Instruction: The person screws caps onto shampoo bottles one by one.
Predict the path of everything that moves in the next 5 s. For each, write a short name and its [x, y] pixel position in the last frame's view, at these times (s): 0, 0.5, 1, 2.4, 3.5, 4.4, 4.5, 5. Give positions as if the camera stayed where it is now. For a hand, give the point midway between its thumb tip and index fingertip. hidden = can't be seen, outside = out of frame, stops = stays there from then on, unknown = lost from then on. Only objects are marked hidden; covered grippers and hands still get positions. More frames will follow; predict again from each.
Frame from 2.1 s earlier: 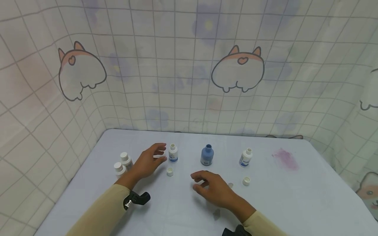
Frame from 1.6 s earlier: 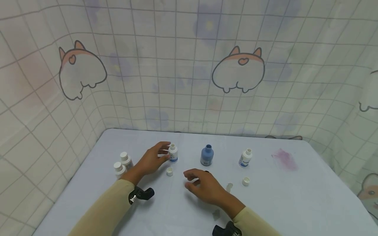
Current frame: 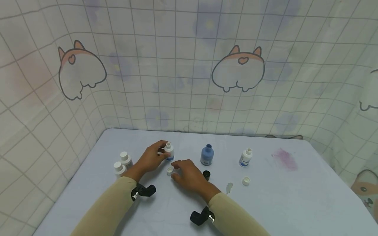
small white shampoo bottle: [169, 152] [169, 152] [169, 153] [174, 173] [180, 183] stops
white bottle cap: [169, 171] [170, 170] [174, 170] [188, 174] [191, 178] [186, 174] [186, 174] [182, 173]
left hand: [170, 147] [170, 148] [170, 150] [175, 168] [182, 180] stops
right hand: [172, 168] [170, 169] [174, 167] [186, 172] [190, 176] [185, 173] [184, 172] [180, 170]

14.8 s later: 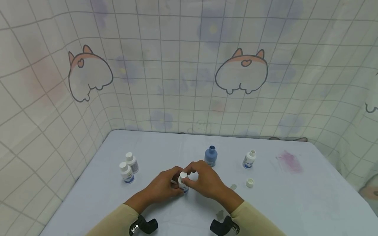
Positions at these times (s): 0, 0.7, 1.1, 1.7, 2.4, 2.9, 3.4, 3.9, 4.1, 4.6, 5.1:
small white shampoo bottle: [184, 184] [183, 184] [183, 184] [183, 184] [183, 184] [183, 184] [181, 180] [175, 174] [174, 171] [172, 165] [174, 161]
white bottle cap: [184, 175] [184, 175] [183, 175] [183, 175] [184, 175] [183, 175] [182, 172] [175, 166] [173, 162] [172, 157] [173, 153]
left hand: [186, 181] [185, 180] [186, 180] [185, 180] [185, 180] [185, 180] [182, 178] [176, 171] [175, 168] [173, 163] [174, 159]
right hand: [183, 174] [183, 173] [183, 174] [183, 174] [183, 174] [183, 174] [187, 173] [193, 174] [196, 174] [200, 173] [205, 172]

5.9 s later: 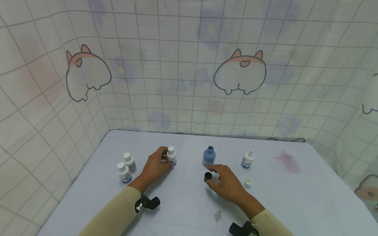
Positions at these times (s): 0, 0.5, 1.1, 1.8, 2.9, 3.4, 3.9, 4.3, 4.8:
left hand: [171, 155] [172, 154] [183, 150] [194, 153] [202, 155] [206, 154] [207, 154] [206, 155] [206, 160]

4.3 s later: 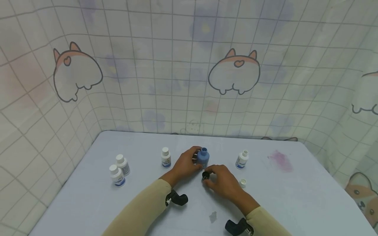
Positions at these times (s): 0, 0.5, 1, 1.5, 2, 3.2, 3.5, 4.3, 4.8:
blue shampoo bottle: [203, 158] [203, 162] [201, 169] [199, 175] stops
black bottle cap: [206, 175] [208, 173] [211, 173] [212, 175] [211, 174] [207, 168] [204, 168] [203, 167] [200, 167]
left hand: [201, 156] [201, 160] [200, 166] [198, 172] stops
right hand: [204, 174] [206, 172] [208, 172] [209, 174] [209, 173] [203, 167] [201, 166] [201, 165] [197, 166]

